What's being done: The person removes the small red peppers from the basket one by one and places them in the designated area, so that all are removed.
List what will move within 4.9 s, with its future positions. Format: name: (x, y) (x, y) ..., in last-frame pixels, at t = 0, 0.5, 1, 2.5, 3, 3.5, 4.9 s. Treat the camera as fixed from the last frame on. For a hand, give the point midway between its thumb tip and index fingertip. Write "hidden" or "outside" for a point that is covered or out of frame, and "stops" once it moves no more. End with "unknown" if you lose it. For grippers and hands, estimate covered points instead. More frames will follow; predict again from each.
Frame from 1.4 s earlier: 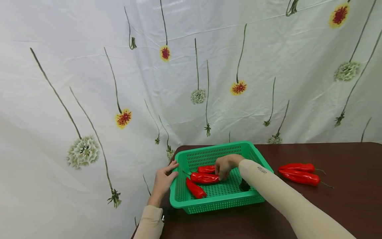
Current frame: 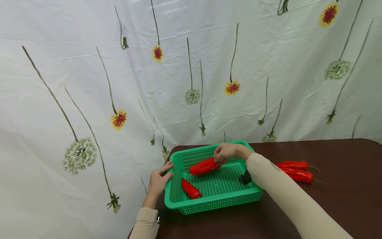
small red pepper: (202, 166) (207, 157) (213, 153) (243, 140) (256, 140) (269, 141) (289, 166)
right hand: (207, 161) (211, 150) (216, 144) (241, 129) (253, 127) (263, 128) (267, 152)

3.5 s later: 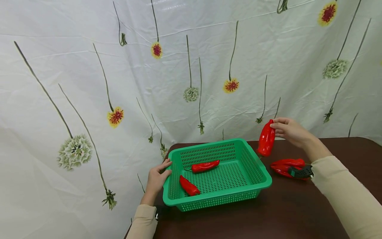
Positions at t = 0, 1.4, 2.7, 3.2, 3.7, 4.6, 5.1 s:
small red pepper: (266, 139) (286, 164) (295, 179) (296, 181) (298, 183) (301, 180) (301, 180)
right hand: (261, 126) (265, 149) (267, 171) (267, 174) (270, 175) (269, 167) (262, 152)

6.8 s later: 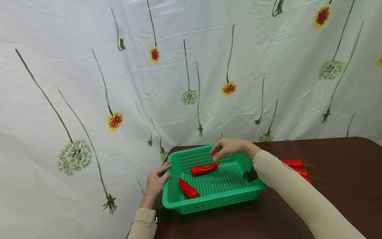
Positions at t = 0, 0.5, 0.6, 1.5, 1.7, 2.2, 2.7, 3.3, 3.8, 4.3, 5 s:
small red pepper: (189, 189) (189, 189) (189, 189) (189, 189) (189, 189) (188, 189) (188, 187) (185, 188) (185, 188) (185, 188) (192, 182)
right hand: (204, 157) (193, 173) (192, 175) (189, 187) (188, 190) (188, 193) (190, 195) (189, 193) (184, 191) (180, 190) (187, 182)

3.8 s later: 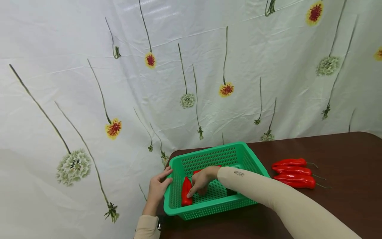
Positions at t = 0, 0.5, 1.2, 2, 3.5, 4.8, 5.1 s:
small red pepper: (187, 192) (187, 192) (194, 185) (199, 158) (263, 157) (297, 190) (298, 192)
right hand: (186, 195) (182, 195) (189, 186) (194, 157) (260, 155) (294, 186) (296, 188)

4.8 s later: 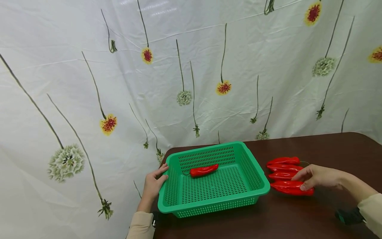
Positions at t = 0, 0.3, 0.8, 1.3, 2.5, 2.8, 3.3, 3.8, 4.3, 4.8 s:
right hand: (288, 184) (291, 186) (293, 188) (295, 187) (235, 143) (222, 143) (206, 148) (202, 157) (203, 162) (200, 168)

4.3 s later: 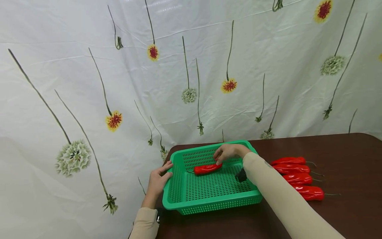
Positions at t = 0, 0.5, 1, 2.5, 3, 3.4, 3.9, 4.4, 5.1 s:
small slim red pepper: (207, 169) (205, 170) (205, 171) (200, 159) (206, 153) (213, 149) (225, 148) (242, 150) (280, 163)
right hand: (207, 161) (205, 166) (204, 168) (202, 156) (209, 150) (216, 148) (230, 147) (248, 150) (287, 164)

